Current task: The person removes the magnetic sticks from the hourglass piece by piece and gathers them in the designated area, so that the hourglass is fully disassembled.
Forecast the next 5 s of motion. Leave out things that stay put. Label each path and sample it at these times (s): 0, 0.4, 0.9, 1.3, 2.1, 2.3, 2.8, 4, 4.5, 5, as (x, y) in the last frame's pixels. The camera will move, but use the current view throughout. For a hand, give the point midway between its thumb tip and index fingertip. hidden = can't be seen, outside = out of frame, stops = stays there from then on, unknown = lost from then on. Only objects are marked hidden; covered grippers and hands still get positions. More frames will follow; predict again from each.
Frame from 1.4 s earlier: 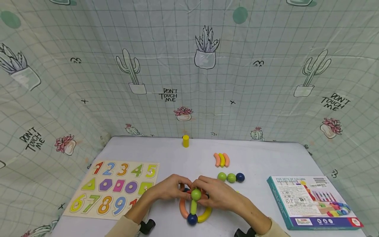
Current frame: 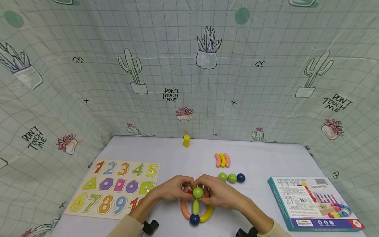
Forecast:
green magnetic ball: (198, 193) (201, 188) (209, 176) (213, 171) (214, 175) (214, 177) (213, 175) (214, 179) stops
right hand: (197, 193) (198, 189) (208, 177) (211, 172) (215, 175) (215, 176) (214, 174) (200, 196) stops

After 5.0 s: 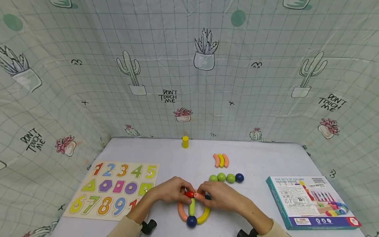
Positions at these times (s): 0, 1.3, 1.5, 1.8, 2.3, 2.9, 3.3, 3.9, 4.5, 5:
short pink magnetic stick: (199, 197) (236, 189) (244, 197) stops
right hand: (199, 197) (234, 188) (242, 196) (243, 196) (242, 195) (232, 189) (200, 206) (192, 210) (188, 215) (188, 214)

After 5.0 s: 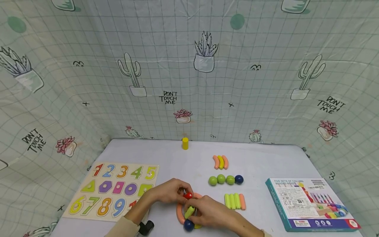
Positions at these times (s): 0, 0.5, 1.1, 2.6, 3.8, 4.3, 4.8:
short green magnetic stick: (189, 213) (202, 200) (232, 186) (247, 201) stops
short red magnetic stick: (188, 196) (188, 195) (188, 195) (189, 195) (188, 196) (188, 194) (195, 189)
right hand: (188, 215) (200, 201) (232, 185) (246, 193) (191, 196) (188, 194) (195, 189)

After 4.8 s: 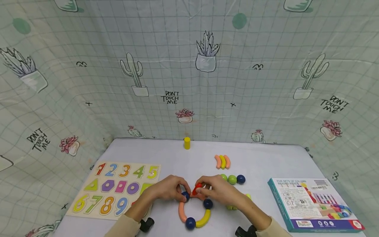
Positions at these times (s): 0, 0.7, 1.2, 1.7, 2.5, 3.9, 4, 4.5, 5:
short red magnetic stick: (197, 189) (229, 187) (253, 200) stops
dark blue magnetic ball: (190, 223) (190, 223) (190, 223) (190, 223) (190, 223) (184, 224) (182, 224) (177, 224) (178, 224)
curved yellow magnetic stick: (204, 219) (204, 219) (204, 219) (204, 219) (204, 219) (200, 224) (197, 225) (192, 229) (192, 229)
dark blue magnetic ball: (208, 204) (208, 204) (208, 204) (208, 204) (208, 204) (206, 209) (204, 212) (202, 217) (203, 217)
right hand: (197, 188) (227, 181) (249, 195) (250, 196) (252, 197) (198, 195) (196, 196) (192, 198) (192, 198)

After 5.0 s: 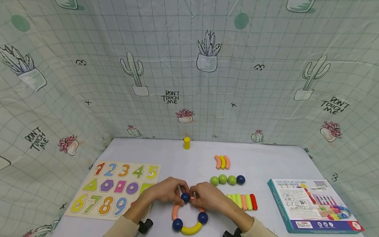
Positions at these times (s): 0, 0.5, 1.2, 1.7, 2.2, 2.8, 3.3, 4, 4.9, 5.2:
curved pink magnetic stick: (196, 201) (198, 201) (197, 206) (198, 199) (219, 162) (233, 163) stops
right hand: (192, 199) (195, 198) (198, 205) (198, 199) (219, 165) (235, 160) (234, 160) (234, 159) (208, 170) (193, 192)

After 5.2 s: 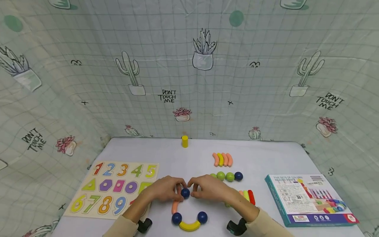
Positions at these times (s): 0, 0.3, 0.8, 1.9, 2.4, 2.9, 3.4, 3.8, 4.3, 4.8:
dark blue magnetic ball: (185, 193) (185, 192) (189, 188) (204, 177) stops
curved pink magnetic stick: (175, 205) (175, 205) (175, 205) (175, 205) (175, 205) (182, 202) (188, 200) (192, 200) (193, 200) (198, 202)
dark blue magnetic ball: (176, 219) (177, 218) (176, 219) (176, 218) (176, 219) (175, 218) (179, 209) (184, 202) stops
curved yellow magnetic stick: (190, 226) (190, 226) (189, 227) (188, 227) (188, 228) (184, 231) (180, 225) (177, 218) stops
dark blue magnetic ball: (202, 217) (202, 218) (202, 219) (201, 219) (201, 219) (200, 228) (194, 232) (183, 231) (180, 230) (179, 231)
left hand: (187, 193) (186, 194) (186, 194) (186, 195) (186, 194) (186, 197) (188, 199) (187, 200) stops
right hand: (191, 189) (186, 192) (188, 188) (206, 175) (205, 173) (191, 192) (194, 197) stops

